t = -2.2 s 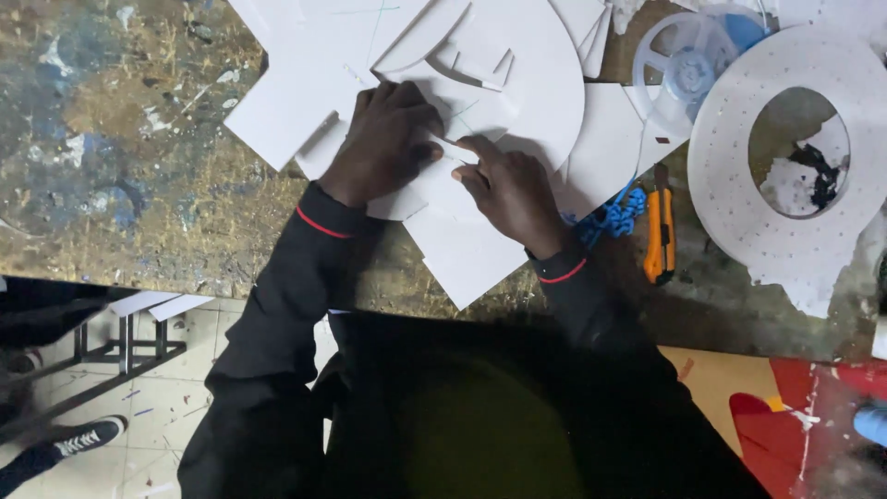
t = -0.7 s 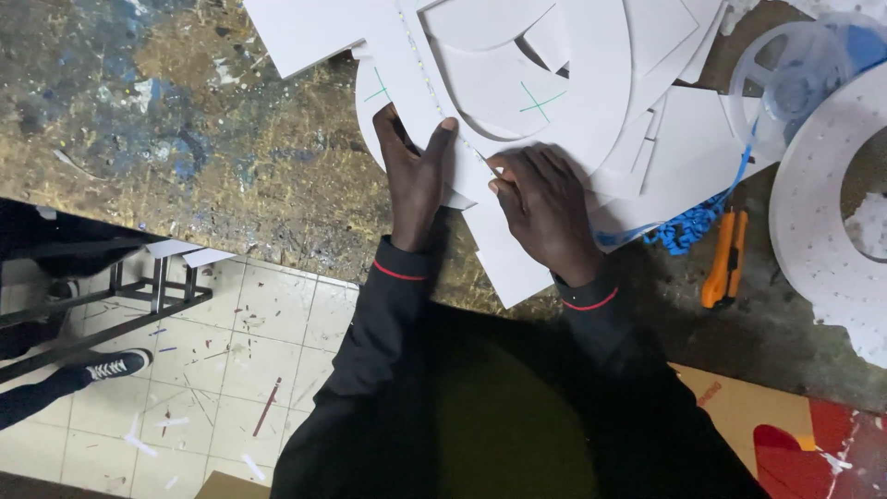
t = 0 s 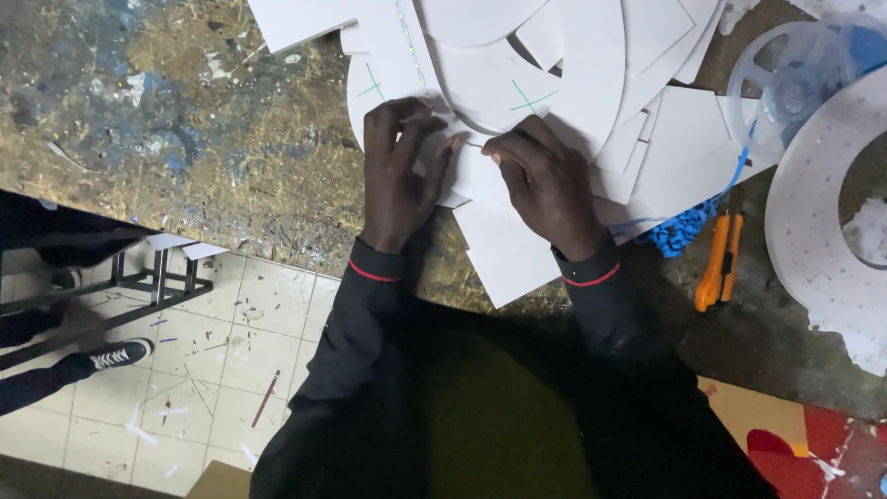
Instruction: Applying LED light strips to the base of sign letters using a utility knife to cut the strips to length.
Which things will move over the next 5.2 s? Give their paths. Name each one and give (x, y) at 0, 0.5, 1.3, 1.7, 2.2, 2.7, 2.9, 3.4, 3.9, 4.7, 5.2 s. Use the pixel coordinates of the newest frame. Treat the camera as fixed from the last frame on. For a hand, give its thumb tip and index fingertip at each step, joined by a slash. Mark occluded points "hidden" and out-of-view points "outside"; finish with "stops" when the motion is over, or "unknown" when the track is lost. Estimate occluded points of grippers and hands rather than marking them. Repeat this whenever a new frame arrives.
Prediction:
white P-shaped sign letter: (589, 83) (589, 65) (587, 62) (588, 65) (571, 77) (571, 75) (570, 74) (561, 74) (552, 89) stops
LED strip with blue backing: (471, 144) (476, 141) (484, 139) (491, 153) (482, 173) (483, 174) (491, 173) (494, 176) (479, 194) (482, 178) (485, 179)
left hand: (453, 135)/(439, 119) (470, 137)/(449, 120) (485, 146)/(474, 133) (479, 153)/(468, 132) (448, 168)/(454, 156) (452, 176)/(460, 158) (463, 180)/(457, 166) (453, 180)/(450, 168) (442, 181)/(440, 171) (456, 184)/(453, 176) (471, 185)/(455, 175)
right hand: (504, 150)/(486, 152) (499, 151)/(485, 149) (499, 154)/(492, 126) (496, 156)/(510, 154) (506, 176)/(507, 178) (506, 175)/(504, 167) (508, 172)/(506, 166) (527, 171)/(529, 167) (518, 205)/(516, 204) (512, 171)/(517, 169) (509, 167)/(516, 166)

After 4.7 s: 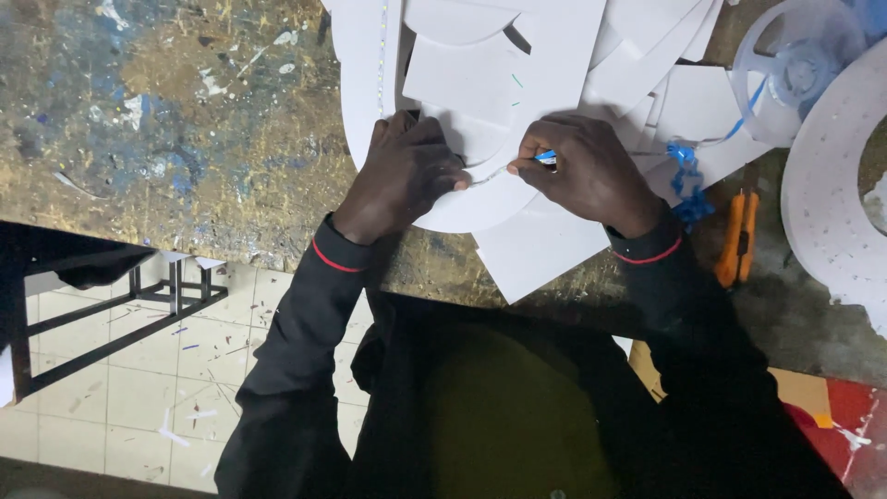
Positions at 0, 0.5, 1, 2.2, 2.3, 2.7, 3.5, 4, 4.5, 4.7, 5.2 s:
white P-shaped sign letter: (557, 76) (556, 74) (554, 73) (555, 62) (561, 60) (564, 64) (623, 23) outside (624, 20) (617, 37) (618, 53)
LED strip with blue backing: (489, 176) (492, 176) (500, 170) (521, 157) (539, 163) (590, 209) (655, 183) (561, 150) (550, 181) (535, 181) (509, 178)
translucent spoked plastic reel: (800, 72) (800, 72) (800, 72) (800, 72) (800, 72) (800, 72) (824, 43) (781, 82) (788, 107) stops
left hand: (463, 184)/(459, 175) (478, 184)/(461, 174) (488, 178)/(461, 170) (503, 163)/(501, 139) (506, 167)/(505, 146) (515, 238)/(514, 210) (619, 230)/(637, 173) (520, 189)/(542, 109) (505, 174)/(534, 135) (494, 173)/(523, 137) (448, 158)/(495, 152)
right hand: (519, 166)/(524, 164) (516, 162)/(523, 161) (517, 160)/(522, 160) (537, 155)/(548, 156) (581, 156)/(582, 155) (685, 151)/(685, 140) (774, 88)/(776, 74) (832, 158)/(824, 142) (611, 181)/(589, 178) (571, 199)/(569, 191) (558, 191)/(560, 185)

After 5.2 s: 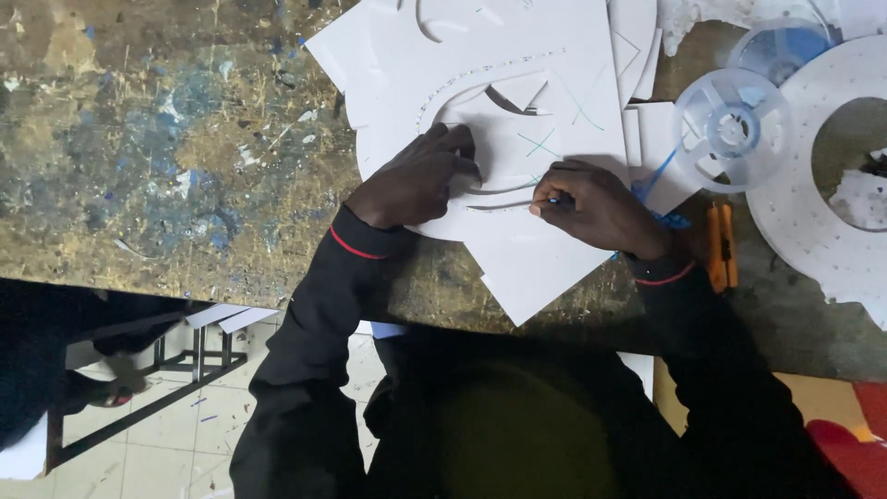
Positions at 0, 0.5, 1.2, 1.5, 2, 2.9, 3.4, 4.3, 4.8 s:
white P-shaped sign letter: (575, 97) (584, 104) (585, 100) (584, 104) (585, 104) (583, 109) (572, 121) stops
LED strip with blue backing: (499, 205) (502, 203) (503, 203) (503, 204) (512, 203) (580, 197) (559, 199) (532, 204) (523, 200)
curly blue backing tape: (665, 218) (665, 218) (665, 218) (665, 218) (665, 218) (665, 218) (655, 186) (703, 209) (703, 209)
left hand: (445, 194)/(485, 186) (469, 203)/(474, 204) (473, 206)/(475, 194) (475, 205)/(474, 194) (497, 212)/(481, 195) (510, 196)/(493, 192) (487, 195)/(486, 185) (482, 201)/(492, 186) (496, 201)/(487, 191)
right hand: (542, 211)/(542, 205) (537, 207)/(542, 206) (536, 203)/(549, 206) (535, 207)/(546, 207) (532, 201)/(547, 208) (716, 189)/(722, 197) (653, 170)/(655, 158) (597, 206)/(581, 205) (589, 200)/(561, 203)

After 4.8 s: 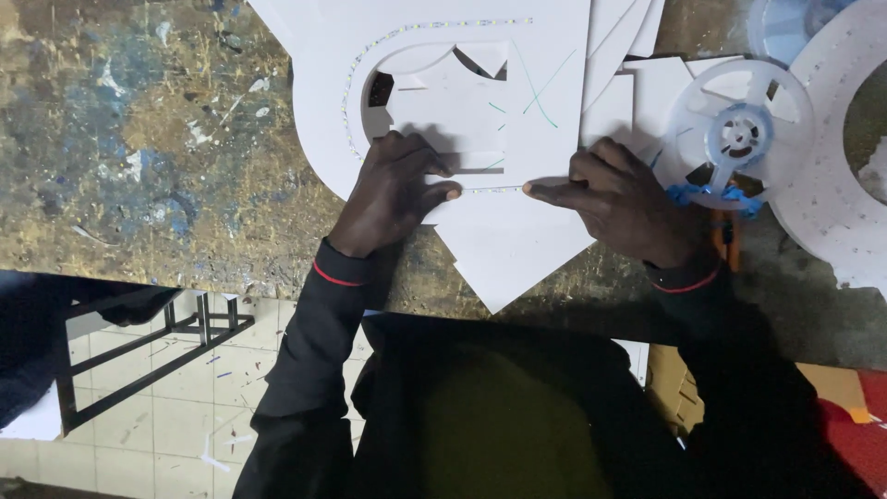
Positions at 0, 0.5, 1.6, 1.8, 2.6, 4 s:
white P-shaped sign letter: (541, 97) (546, 88) (528, 115) (530, 111) (529, 102) (535, 92)
LED strip with blue backing: (492, 189) (497, 187) (511, 202) (514, 208) (507, 190) (498, 182)
left hand: (459, 191)/(449, 180) (465, 190)/(473, 172) (497, 212)/(501, 200) (507, 216)/(503, 206) (496, 210)/(497, 201) (483, 211)/(501, 196)
right hand: (569, 185)/(536, 190) (563, 191)/(532, 193) (526, 200)/(521, 202) (526, 202)/(526, 207) (516, 171)/(509, 172) (507, 166)/(509, 170)

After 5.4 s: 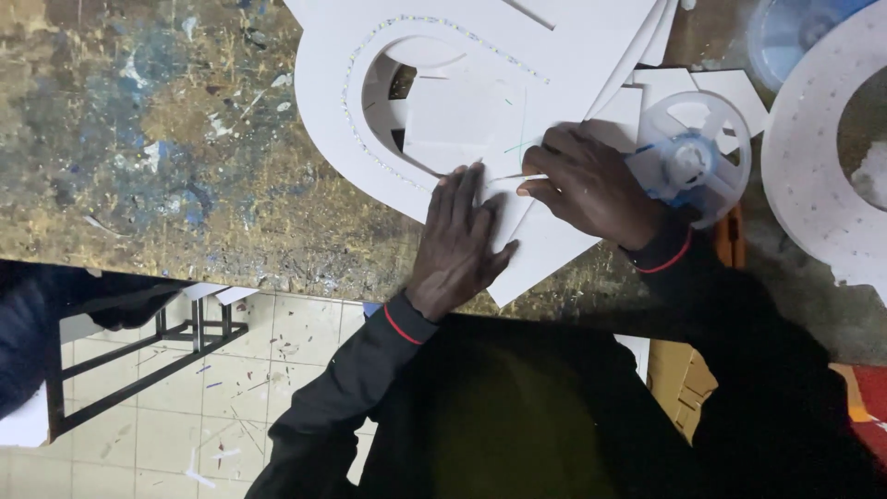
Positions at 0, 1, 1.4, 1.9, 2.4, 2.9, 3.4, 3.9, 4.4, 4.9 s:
white P-shaped sign letter: (557, 100) (580, 82) (579, 73) stops
LED strip with blue backing: (510, 179) (501, 195) (485, 177) (606, 186) (550, 148) (539, 126) (569, 152) (581, 166) (463, 85) (346, 68)
translucent spoked plastic reel: (687, 159) (723, 207) (721, 215) (690, 227) (679, 122) (768, 95) (807, 158) (660, 105) (705, 122) (772, 87)
curly blue backing tape: (672, 187) (672, 187) (672, 187) (672, 187) (616, 197) (533, 215) stops
left hand: (521, 244)/(500, 197) (500, 195)/(518, 133) (601, 226)/(610, 195) (599, 180)/(597, 180) (557, 153)/(551, 143) (496, 140)/(496, 141) (528, 168)/(531, 77) (551, 141)/(540, 99) (394, 74)/(417, 72) (201, 90)/(172, 56)
right hand: (522, 189)/(522, 171) (665, 199)/(699, 142) (676, 181)/(710, 130) (621, 267)/(600, 248) (660, 220)/(631, 197) (698, 153)/(714, 92) (717, 168)/(730, 143) (614, 136)/(649, 69) (684, 131)/(747, 81) (777, 98)/(791, 65)

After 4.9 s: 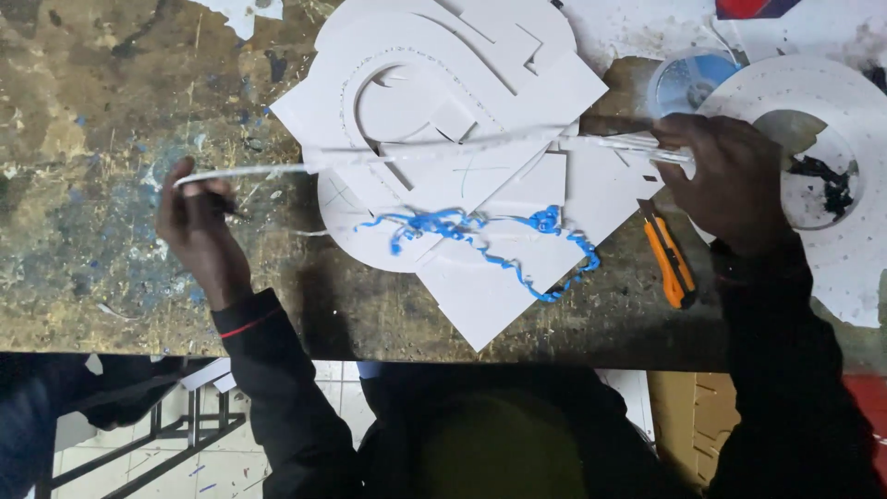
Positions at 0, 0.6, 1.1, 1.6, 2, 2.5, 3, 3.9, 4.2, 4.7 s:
LED strip with blue backing: (319, 165) (380, 160) (301, 176) (270, 161) (314, 191) (308, 181) (297, 188) (310, 261) (303, 267) (261, 151)
translucent spoked plastic reel: (624, 147) (511, 197) (473, 149) (567, 148) (523, 165) (515, 162) (533, 163) (460, 151) (467, 159) (597, 115)
left hand: (208, 192)/(187, 170) (450, 193)/(464, 173) (425, 197)/(428, 188) (181, 169)/(193, 152) (432, 208)/(416, 143) (252, 176)/(235, 158) (413, 198)/(389, 139) (410, 174)/(429, 182) (406, 176)/(418, 179) (116, 173)/(121, 144)
right hand: (658, 153)/(657, 130) (532, 205)/(522, 189) (490, 175)/(511, 120) (613, 156)/(602, 132) (553, 174)/(548, 170) (555, 160)/(548, 150) (559, 167)/(553, 160) (507, 245)/(528, 149) (487, 179)/(509, 138) (628, 124)/(611, 116)

